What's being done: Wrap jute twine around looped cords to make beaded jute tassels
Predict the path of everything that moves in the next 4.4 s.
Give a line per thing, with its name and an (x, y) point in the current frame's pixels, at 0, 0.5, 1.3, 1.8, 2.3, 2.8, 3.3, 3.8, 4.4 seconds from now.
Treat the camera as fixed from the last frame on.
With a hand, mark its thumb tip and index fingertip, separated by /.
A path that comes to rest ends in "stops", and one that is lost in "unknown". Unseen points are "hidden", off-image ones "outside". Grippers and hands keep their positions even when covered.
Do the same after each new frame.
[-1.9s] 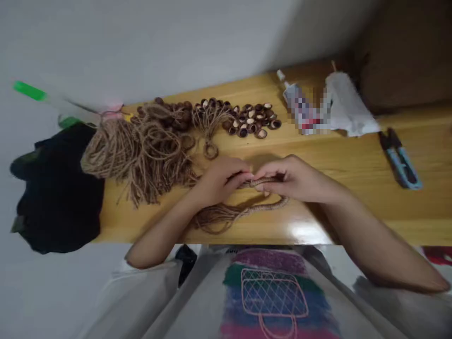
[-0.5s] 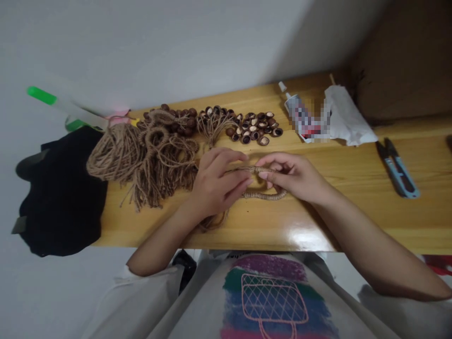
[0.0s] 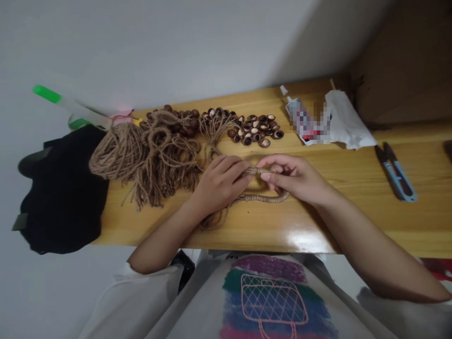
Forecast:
twine-wrapped jute cord bundle: (258, 193) (258, 197) (259, 197) (259, 193) (258, 190) (258, 182) (265, 186) (270, 189) (268, 207)
left hand: (246, 180)/(251, 181) (245, 178)/(246, 169) (233, 179)/(238, 172) (213, 167)/(221, 163) (197, 154)/(202, 145) (186, 142)/(183, 145) (248, 176)/(248, 175) (258, 178)/(255, 179) (263, 177)/(259, 179)
right hand: (260, 176)/(256, 167) (260, 180)/(252, 174) (260, 181)/(252, 175) (264, 175)/(257, 169) (268, 170)/(259, 165) (273, 165)/(264, 160) (272, 168)/(262, 163) (269, 172)/(262, 160) (270, 190)/(266, 182)

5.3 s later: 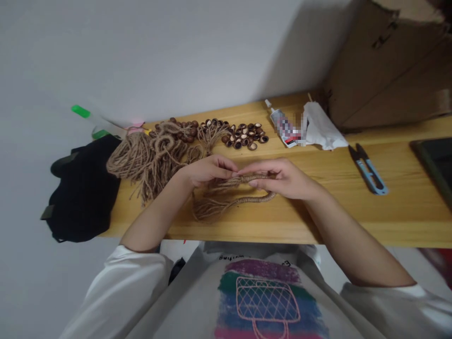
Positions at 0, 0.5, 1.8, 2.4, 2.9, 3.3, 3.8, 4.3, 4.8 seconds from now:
twine-wrapped jute cord bundle: (246, 194) (248, 187) (245, 182) (246, 180) (259, 179) (256, 180) (252, 180) stops
left hand: (240, 183)/(239, 179) (232, 155)/(237, 153) (185, 172)/(183, 177) (201, 173)/(205, 163) (248, 166)/(251, 164) (252, 163)/(252, 173) (246, 164)/(247, 173) (245, 171)/(245, 179) (243, 170)/(248, 176)
right hand: (249, 185)/(236, 175) (250, 168)/(246, 164) (254, 164)/(249, 159) (254, 163)/(250, 158) (255, 161)/(253, 155) (253, 163)/(252, 158) (250, 164)/(248, 166) (252, 162)/(250, 161) (250, 164)/(245, 156)

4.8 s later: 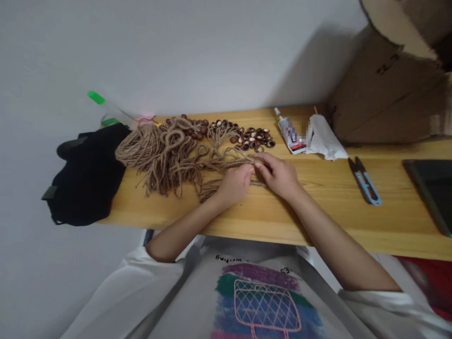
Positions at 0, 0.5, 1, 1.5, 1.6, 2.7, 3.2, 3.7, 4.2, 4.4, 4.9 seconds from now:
left hand: (249, 169)/(254, 175) (259, 173)/(246, 180) (252, 170)/(247, 180) (255, 168)/(248, 180) (255, 168)/(249, 179) (250, 168)/(241, 180) (250, 174)/(243, 183) (249, 172)/(243, 182) (247, 172)/(238, 181) (247, 172)/(238, 181) (244, 175)/(235, 182)
right hand: (257, 164)/(252, 157) (257, 165)/(253, 164) (254, 165)/(252, 165) (256, 165)/(248, 158) (256, 166)/(248, 158) (252, 168)/(248, 163) (251, 167)/(247, 165) (250, 167)/(247, 164) (250, 168)/(245, 162) stops

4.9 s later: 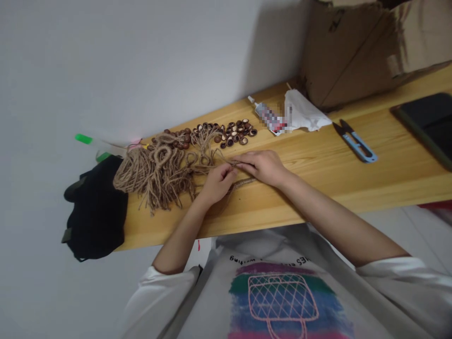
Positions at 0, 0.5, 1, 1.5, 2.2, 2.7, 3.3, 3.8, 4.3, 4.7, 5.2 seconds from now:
twine-wrapped jute cord bundle: (240, 178) (243, 177) (232, 177) (228, 115) hidden hidden hidden hidden outside (110, 28) (141, 45)
left hand: (235, 171)/(227, 179) (239, 173)/(236, 176) (205, 177)/(202, 179) (122, 166)/(120, 176) (16, 154)/(30, 176) unknown

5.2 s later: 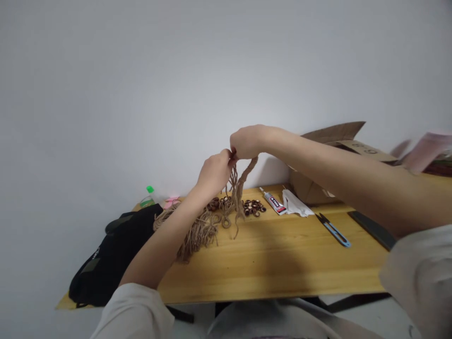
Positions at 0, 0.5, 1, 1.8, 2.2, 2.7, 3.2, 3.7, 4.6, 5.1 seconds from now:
twine-wrapped jute cord bundle: (240, 174) (232, 169) (233, 181) (240, 192) (241, 168) (240, 162) (238, 200) (241, 225) (239, 221) (243, 225)
left hand: (231, 160)/(231, 159) (222, 168)/(221, 171) (229, 187)/(228, 191) (240, 190)/(234, 197) (240, 164)/(234, 168) (238, 155)/(232, 158) (236, 196)/(231, 203) (247, 210)/(243, 218) unknown
right hand: (241, 158)/(243, 161) (233, 169)/(236, 163) (246, 182)/(246, 188) (239, 188)/(244, 203) (240, 161)/(240, 174) (238, 153)/(238, 166) (248, 194)/(251, 201) (245, 208)/(239, 206) (250, 215)/(245, 212) (252, 217)/(247, 218)

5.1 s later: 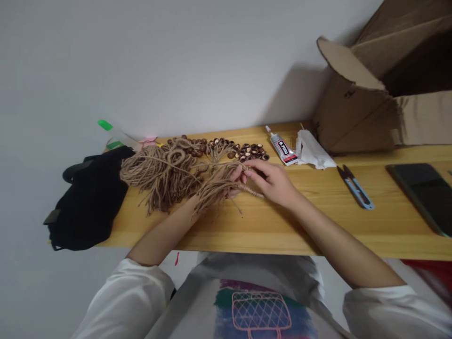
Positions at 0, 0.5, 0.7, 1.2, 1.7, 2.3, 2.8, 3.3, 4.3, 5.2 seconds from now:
twine-wrapped jute cord bundle: (232, 182) (234, 180) (236, 183) (253, 187) (252, 188) (249, 188) (248, 189) (248, 189) (241, 199) (241, 207)
right hand: (246, 172)/(240, 172) (251, 173)/(250, 177) (250, 174)/(249, 178) (251, 175)/(249, 177) (251, 176)/(250, 178) (251, 178)/(250, 173) (251, 178)/(249, 173) (250, 178)/(250, 176) (244, 188)/(243, 189) (244, 195)/(240, 195)

